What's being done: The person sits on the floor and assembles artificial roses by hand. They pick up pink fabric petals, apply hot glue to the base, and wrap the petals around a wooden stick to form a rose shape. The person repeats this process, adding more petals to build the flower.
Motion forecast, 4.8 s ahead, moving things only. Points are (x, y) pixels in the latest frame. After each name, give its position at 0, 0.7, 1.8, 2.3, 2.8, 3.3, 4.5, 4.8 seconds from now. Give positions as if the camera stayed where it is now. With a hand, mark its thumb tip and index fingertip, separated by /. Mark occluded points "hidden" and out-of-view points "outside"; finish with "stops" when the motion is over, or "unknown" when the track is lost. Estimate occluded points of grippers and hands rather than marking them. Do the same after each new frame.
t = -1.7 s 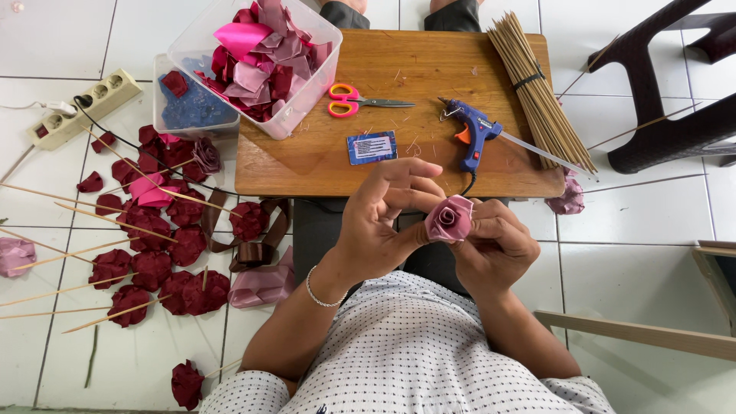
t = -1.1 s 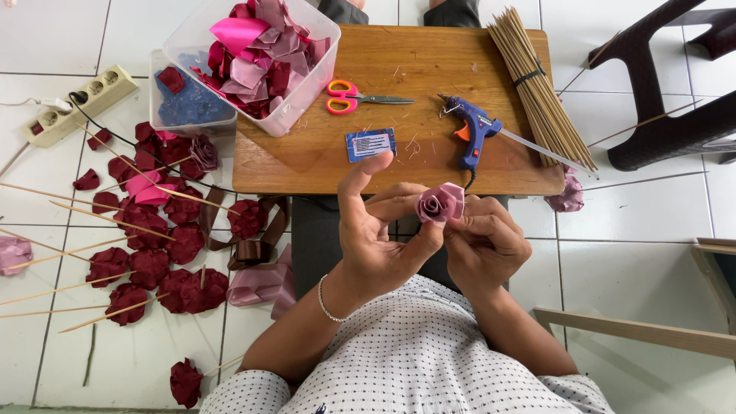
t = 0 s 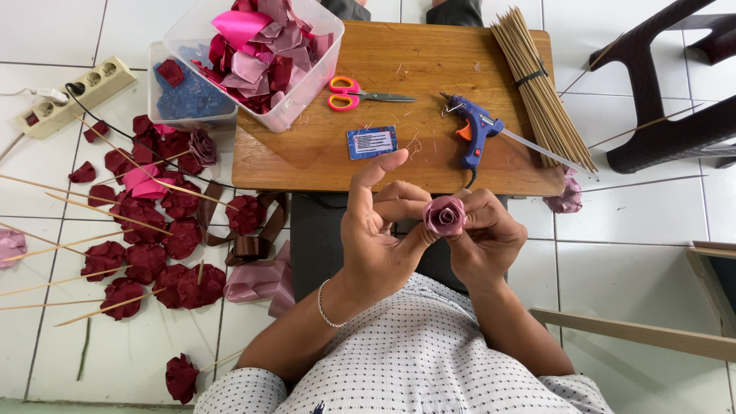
pink fabric rose on a wooden stick: (445, 216) (447, 235) (459, 229) (469, 234) (388, 106) (401, 162) stops
blue hot glue gun: (477, 122) (477, 122) (477, 122) (477, 122) (477, 122) (476, 118) (441, 166) (438, 164)
pink fabric petal: hidden hidden hidden hidden hidden (259, 49) (391, 113) (392, 114)
left hand: (448, 222)/(402, 155) (461, 267)/(424, 147) (444, 270)/(400, 166) (368, 196)/(365, 216) (216, 67)/(230, 72) (266, 44)/(258, 56) (383, 115)/(381, 105) (385, 116)/(384, 107)
right hand: (441, 222)/(450, 226) (446, 259)/(454, 246) (448, 232)/(460, 235) (457, 234)/(475, 235) (408, 140)/(398, 132) (462, 144)/(491, 148) (427, 172)/(443, 172) (426, 168)/(441, 176)

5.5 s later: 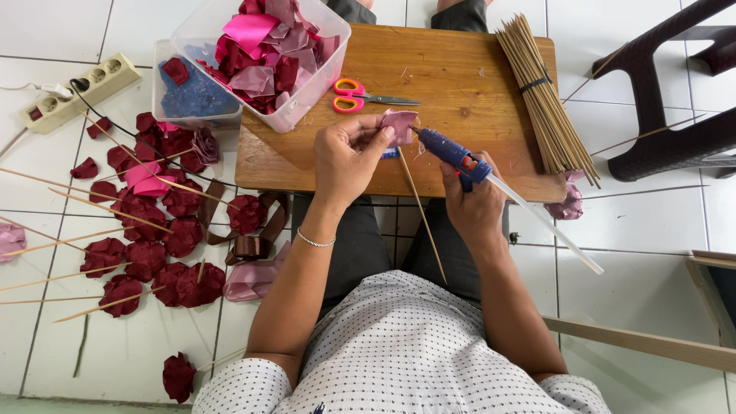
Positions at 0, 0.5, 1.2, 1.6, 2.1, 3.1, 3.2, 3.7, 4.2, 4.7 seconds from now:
pink fabric rose on a wooden stick: (406, 167) (406, 167) (406, 167) (406, 167) (391, 122) (476, 223) (462, 225) (458, 235) (462, 224) (494, 248)
blue hot glue gun: (459, 158) (455, 155) (480, 130) (481, 123) (475, 133) stops
pink fabric petal: (399, 127) (405, 135) (404, 133) (381, 127) (348, 132) (442, 199) (447, 197) (454, 200) (457, 197) (473, 214)
left hand: (394, 128)/(394, 118) (401, 134)/(400, 126) (392, 129)/(394, 118) (369, 128)/(367, 120) (339, 131)/(334, 127) (418, 200)/(417, 203) (429, 203)/(429, 207) (435, 207)/(437, 211) (437, 204)/(451, 197) (457, 238)/(468, 204)
right hand: (446, 164)/(458, 176) (440, 162)/(458, 175) (473, 142)/(471, 153) (472, 132)/(492, 139) (394, 144)/(399, 139) (471, 207)/(489, 215) (464, 202)/(480, 218) (453, 207)/(469, 219) (460, 207)/(472, 212) (487, 231)/(499, 230)

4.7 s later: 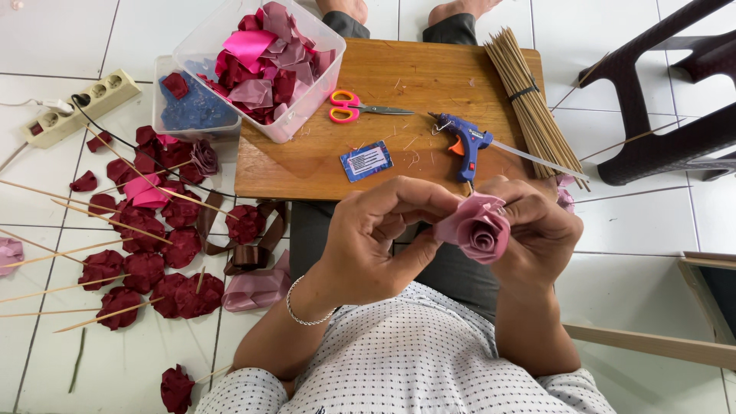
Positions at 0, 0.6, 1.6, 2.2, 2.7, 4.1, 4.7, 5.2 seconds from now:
pink fabric rose on a wooden stick: (482, 235) (462, 257) (471, 298) (482, 274) (477, 255) (458, 197) (370, 138) (371, 137)
left hand: (451, 235)/(460, 203) (460, 258)/(438, 185) (464, 298)/(467, 188) (484, 268)/(457, 183) (479, 275)/(451, 164) (458, 235)/(387, 213) (253, 92)/(267, 81) (235, 82)/(252, 69)
right hand: (479, 230)/(491, 229) (476, 243)/(483, 243) (481, 276)/(489, 270) (477, 275)/(488, 256) (472, 283)/(487, 249) (452, 223)/(467, 225) (391, 162)/(392, 158) (468, 147)/(468, 149)

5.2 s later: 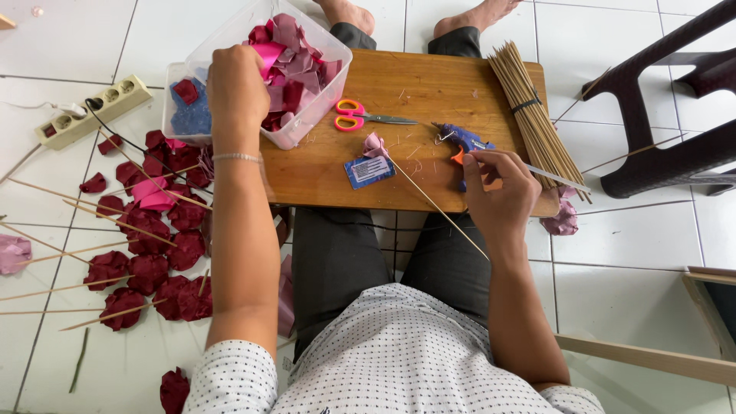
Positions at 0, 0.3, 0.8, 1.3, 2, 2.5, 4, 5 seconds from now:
pink fabric petal: hidden (375, 110) (418, 151) hidden hidden hidden hidden hidden
pink fabric petal: hidden hidden hidden hidden hidden hidden (256, 51) (423, 165)
left hand: (244, 91)/(260, 78) (353, 106)/(347, 92) (416, 164)/(404, 152) (243, 64)/(248, 47) (313, 57)/(292, 40) (296, 75)/(286, 67) (272, 53)/(264, 35) (433, 170)/(426, 175)
right hand: (469, 157)/(469, 159) (448, 162)/(445, 150) (432, 159)/(440, 160) (472, 165)/(481, 163) (472, 165)/(480, 169) (474, 166)/(480, 168) (475, 167)/(480, 168) (460, 153)/(446, 143)

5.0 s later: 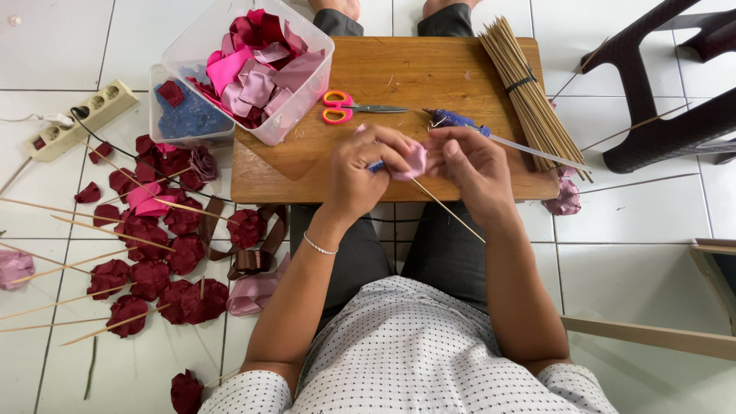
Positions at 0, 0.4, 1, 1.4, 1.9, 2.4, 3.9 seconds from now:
blue hot glue gun: (462, 124) (462, 124) (463, 134) (474, 131) (456, 186) (441, 185) (480, 132)
pink fabric petal: (409, 160) (426, 154) (402, 158) (390, 150) (390, 139) (393, 141) (376, 148)
left hand: (420, 164)/(413, 170) (392, 155)/(387, 131) (400, 172)/(389, 151) (385, 159)/(383, 145) (381, 147)/(382, 136) (382, 148)/(382, 137) (368, 153)/(364, 145)
right hand: (448, 143)/(433, 134) (438, 162)/(449, 132) (455, 158)/(480, 148) (466, 164)/(493, 146) (444, 193)/(451, 190) (432, 191)/(447, 198) (464, 140)/(460, 159)

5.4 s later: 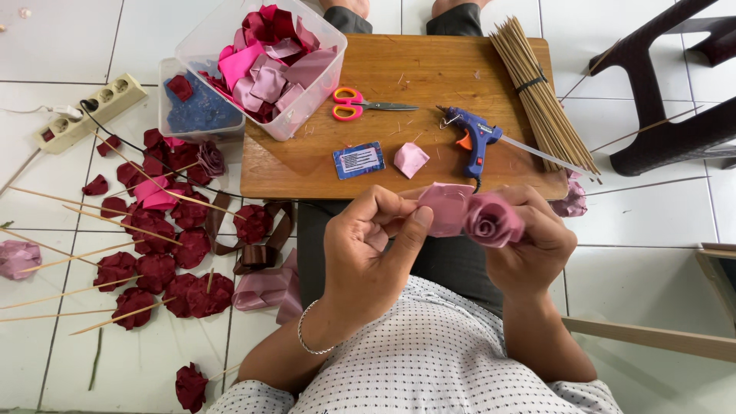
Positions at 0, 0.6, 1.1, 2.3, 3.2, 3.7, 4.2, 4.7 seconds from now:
pink fabric rose on a wooden stick: (492, 221) (467, 221) (470, 221) (456, 241) (462, 260) (436, 226) (407, 247) (428, 222)
pink fabric petal: (445, 209) (462, 202) (448, 226) hidden hidden hidden hidden hidden
left hand: (424, 212)/(417, 222) (436, 229)/(442, 215) (439, 247)/(445, 204) (458, 249)/(417, 190) (466, 267)/(433, 196) (433, 209)/(436, 174) (422, 224)/(421, 195) (444, 255)/(412, 176)
right hand: (468, 218)/(482, 221) (458, 211)/(469, 230) (469, 221)/(480, 226) (457, 254)/(463, 247) (452, 263)/(472, 259) (422, 230)/(441, 238) (401, 244)/(419, 249) (420, 229)/(439, 237)

